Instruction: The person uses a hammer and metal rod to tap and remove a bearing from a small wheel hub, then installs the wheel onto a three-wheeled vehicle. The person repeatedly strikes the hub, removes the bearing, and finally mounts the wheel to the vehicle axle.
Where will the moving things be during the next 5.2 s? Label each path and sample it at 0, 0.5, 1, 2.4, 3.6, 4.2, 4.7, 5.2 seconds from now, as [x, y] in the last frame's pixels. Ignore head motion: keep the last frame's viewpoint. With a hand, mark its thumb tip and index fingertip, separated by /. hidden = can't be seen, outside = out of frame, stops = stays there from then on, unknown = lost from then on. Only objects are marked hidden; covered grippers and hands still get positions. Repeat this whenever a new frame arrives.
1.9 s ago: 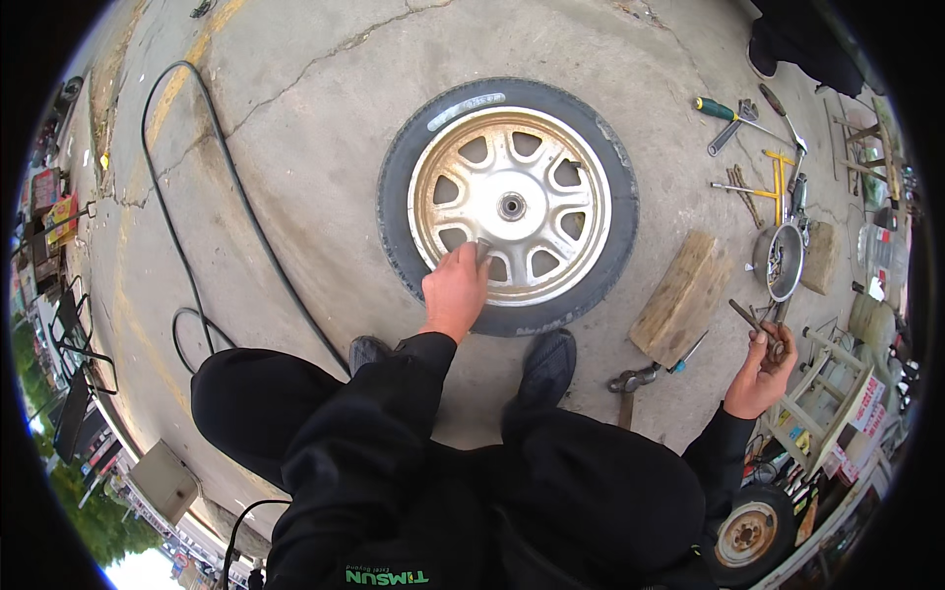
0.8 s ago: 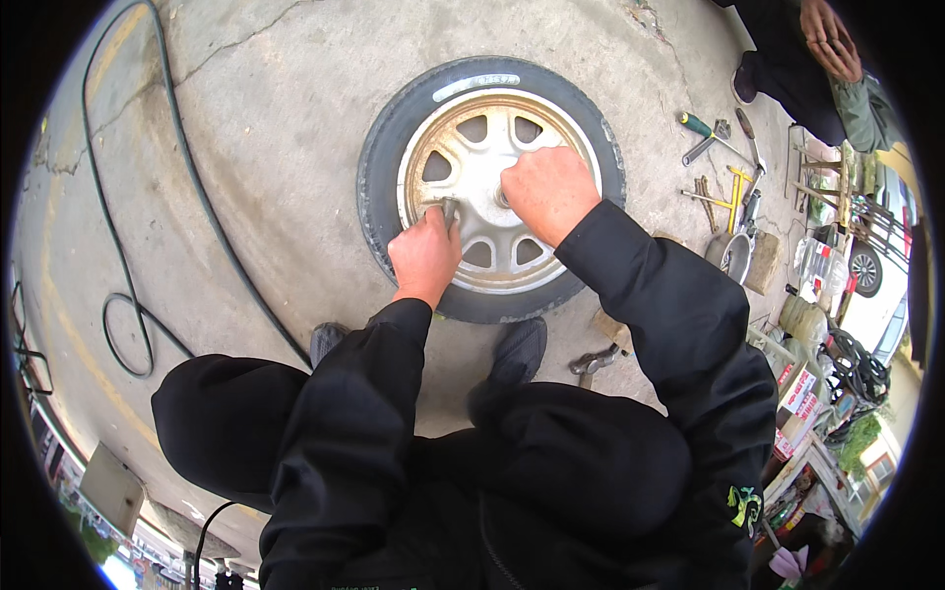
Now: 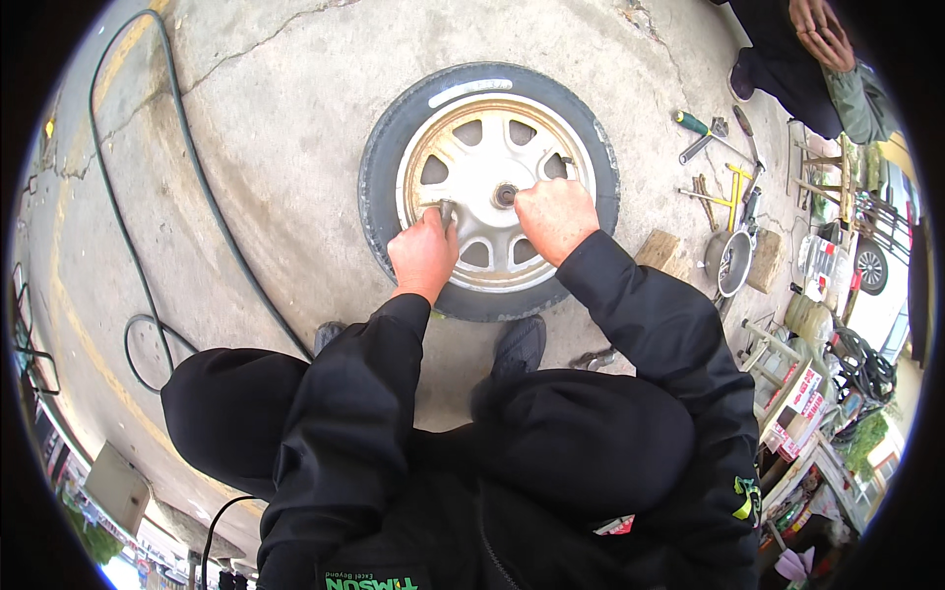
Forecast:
ball-peen hammer with wooden handle: [594, 361] [594, 361] [594, 361] [594, 361] [622, 355] [619, 258] [598, 243] [638, 286]
thin metal punch rod: [512, 195] [506, 194] [578, 160] [482, 178] [482, 169] [475, 171] [478, 178] [498, 184]
left hand: [452, 228]/[433, 225] [453, 225]/[434, 222] [444, 224]/[427, 223] [494, 207]/[510, 172] [499, 174]/[466, 168] [498, 181]/[471, 190] [497, 178]/[484, 178] [524, 191]/[512, 192]
right hand: [529, 211]/[531, 212] [520, 215]/[522, 216] [584, 163]/[600, 169] [483, 227]/[501, 180] [626, 356]/[605, 360] [624, 246]/[591, 264] [583, 243]/[572, 271] [642, 284]/[620, 288]

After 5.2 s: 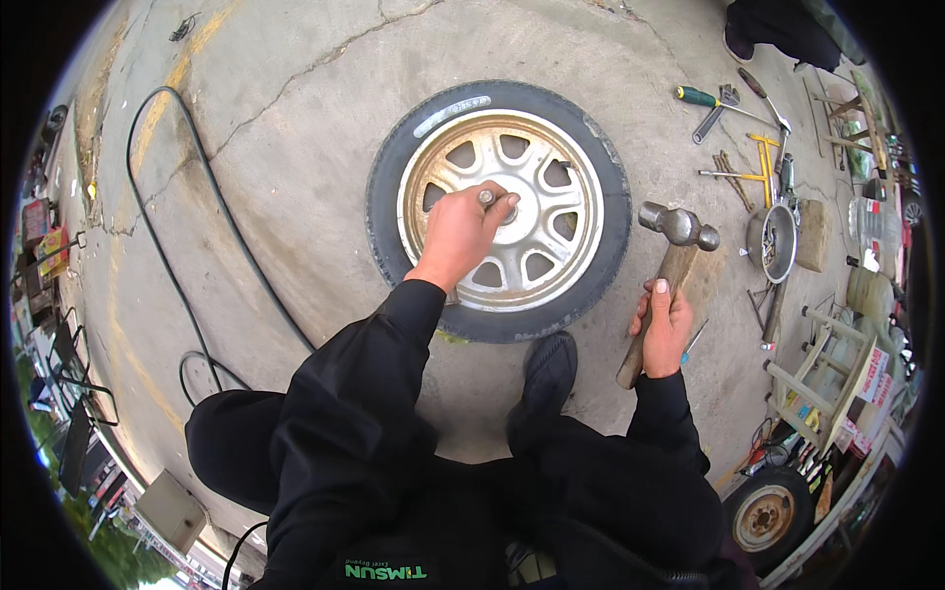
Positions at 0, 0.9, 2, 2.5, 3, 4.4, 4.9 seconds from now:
ball-peen hammer with wooden handle: [663, 283] [647, 308] [589, 203] [621, 188] [615, 236] [666, 150] [689, 259]
thin metal punch rod: [489, 199] [472, 228] [536, 210] [543, 214] [527, 207] [529, 214] [424, 155]
left hand: [515, 201]/[506, 205] [494, 222]/[484, 220] [538, 216]/[530, 203] [549, 218]/[541, 211] [535, 213]/[526, 207] [530, 221]/[527, 211] [443, 146]/[444, 144]
right hand: [664, 280]/[645, 289] [646, 300]/[629, 309] [582, 227]/[618, 232] [591, 204]/[635, 244] [593, 236]/[605, 263] [634, 117]/[644, 169] [690, 253]/[666, 265]

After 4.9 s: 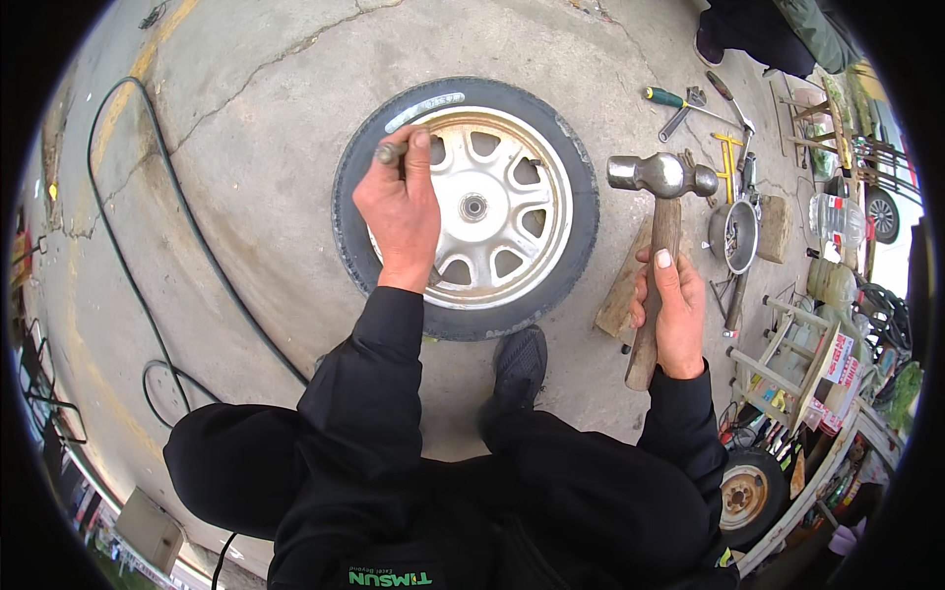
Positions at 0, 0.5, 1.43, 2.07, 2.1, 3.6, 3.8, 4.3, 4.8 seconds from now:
ball-peen hammer with wooden handle: [661, 254] [615, 295] [615, 288] [607, 207] [622, 197] [586, 335] stops
thin metal punch rod: [399, 149] [433, 192] [472, 212] [470, 209] [471, 208] [384, 222] [465, 256] [555, 289] [549, 277]
thick flanged metal tube: [402, 229] [402, 229] [402, 229] [402, 229] [402, 229] [406, 250] [484, 263] [604, 287] [593, 259]
left hand: [420, 140]/[420, 138] [442, 187]/[437, 186] [482, 214]/[478, 205] [481, 211]/[478, 204] [483, 212]/[480, 205] [408, 232]/[391, 246] [485, 279]/[459, 284] [563, 312]/[545, 283] [544, 310]/[542, 277]
right hand: [664, 248]/[638, 259] [618, 291]/[601, 300] [616, 282]/[596, 291] [591, 190]/[583, 224] [604, 174]/[595, 210] [546, 316]/[555, 290] [507, 290]/[501, 258] [610, 264]/[599, 271] [589, 244]/[579, 248]

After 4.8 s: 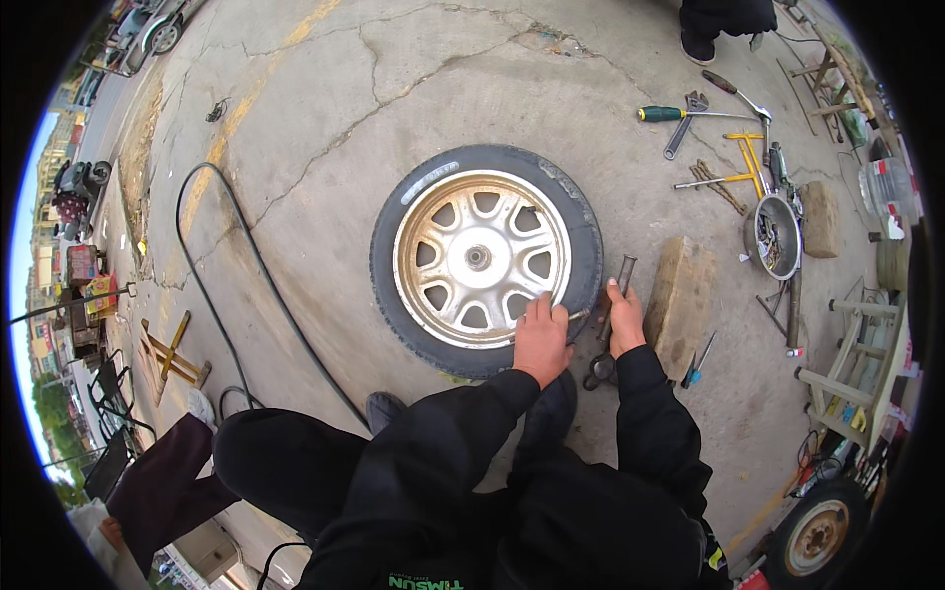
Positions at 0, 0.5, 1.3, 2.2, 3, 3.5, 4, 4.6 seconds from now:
small wheel with silver rim and black tire: [486, 260] [400, 213] [473, 271] [460, 271] stops
thin metal punch rod: [570, 316] [278, 205] [396, 372] [510, 330] [540, 324] [547, 275] [510, 271] [459, 276]
thick flanged metal tube: [617, 294] [434, 100] [630, 283] [626, 316] [643, 357] stops
left hand: [570, 349]/[561, 316] [317, 243]/[336, 189] [406, 356]/[405, 349] [514, 336]/[503, 333] [536, 338]/[526, 325] [547, 360]/[525, 309] [503, 385]/[507, 333] [465, 321]/[433, 291]
right hand: [611, 279]/[605, 286] [404, 88]/[387, 134] [620, 287]/[630, 293] [627, 333]/[631, 326] [547, 345]/[554, 310] [561, 290]/[560, 286] [518, 276]/[524, 270] [481, 288]/[480, 283]

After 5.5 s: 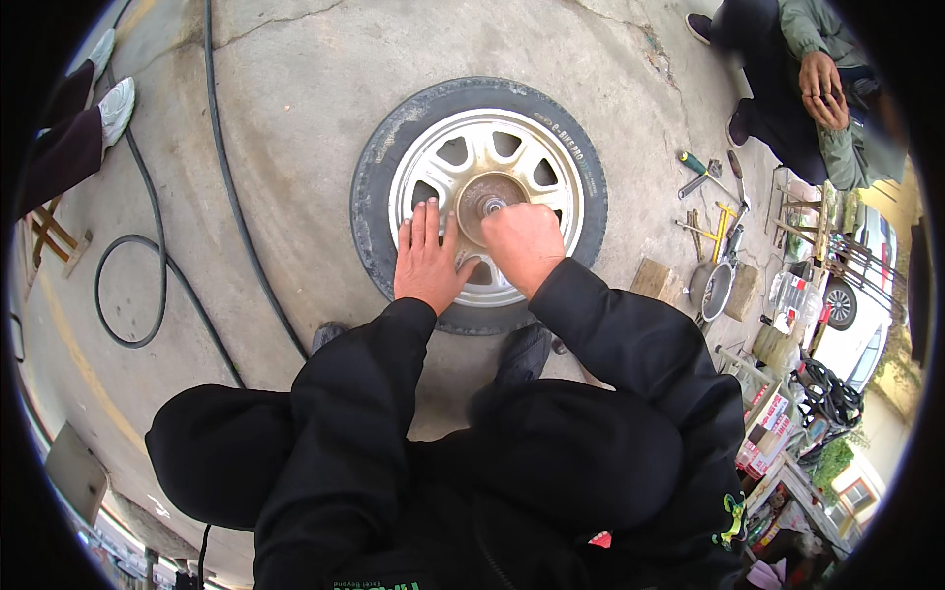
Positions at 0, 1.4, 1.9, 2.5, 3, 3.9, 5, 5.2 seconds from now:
thin metal punch rod: [495, 211] [578, 310] [616, 377] stops
dark T-handle socket wrench: [689, 332] [689, 332] [689, 332] [689, 332] [684, 325] [607, 324] [518, 290] [618, 290]
left hand: [472, 259]/[450, 215] [453, 253]/[432, 214] [419, 222]/[396, 176] [396, 217]/[374, 165] [381, 228]/[366, 175] [553, 349]/[593, 314] [452, 303]/[421, 299] [472, 293]/[493, 242]
right hand: [496, 238]/[499, 239] [571, 323]/[583, 319] [584, 384]/[592, 379] [618, 357]/[628, 353] [672, 324]/[675, 328] [622, 358]/[626, 346] [547, 272]/[536, 262] [660, 309]/[628, 311]

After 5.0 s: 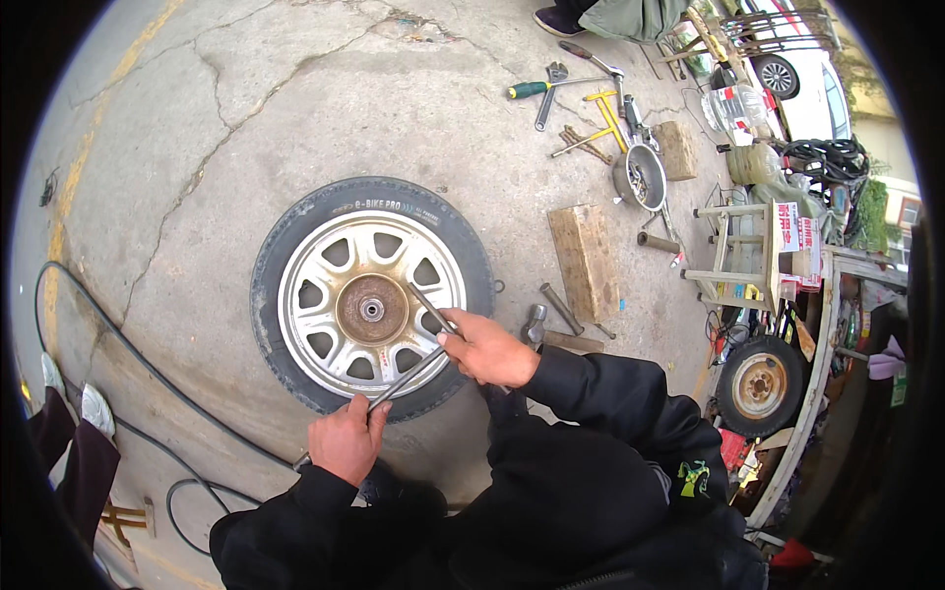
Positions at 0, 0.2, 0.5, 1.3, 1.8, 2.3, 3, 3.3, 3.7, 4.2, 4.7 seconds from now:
dark T-handle socket wrench: [406, 378] [485, 317] [665, 300] [645, 267] [645, 267] hidden hidden hidden hidden hidden hidden
small blue-handled screwdriver: [618, 292] [618, 292] [618, 292] [613, 286] [488, 302] [364, 319] [357, 320] [362, 315] [359, 318] hidden hidden
left hand: [386, 405]/[362, 417] [393, 389]/[371, 347] [370, 382]/[353, 356] [241, 263]/[224, 254] [306, 324]/[253, 328] [315, 322]/[263, 326] stops
right hand: [434, 331]/[428, 322] [565, 277]/[539, 299] [681, 346]/[669, 341] [602, 295]/[608, 293] [506, 297]/[504, 287] [409, 305]/[414, 303] [402, 298]/[409, 298] [404, 292]/[410, 290] [389, 290]/[397, 287] [370, 292]/[377, 286] [372, 297]/[377, 291]

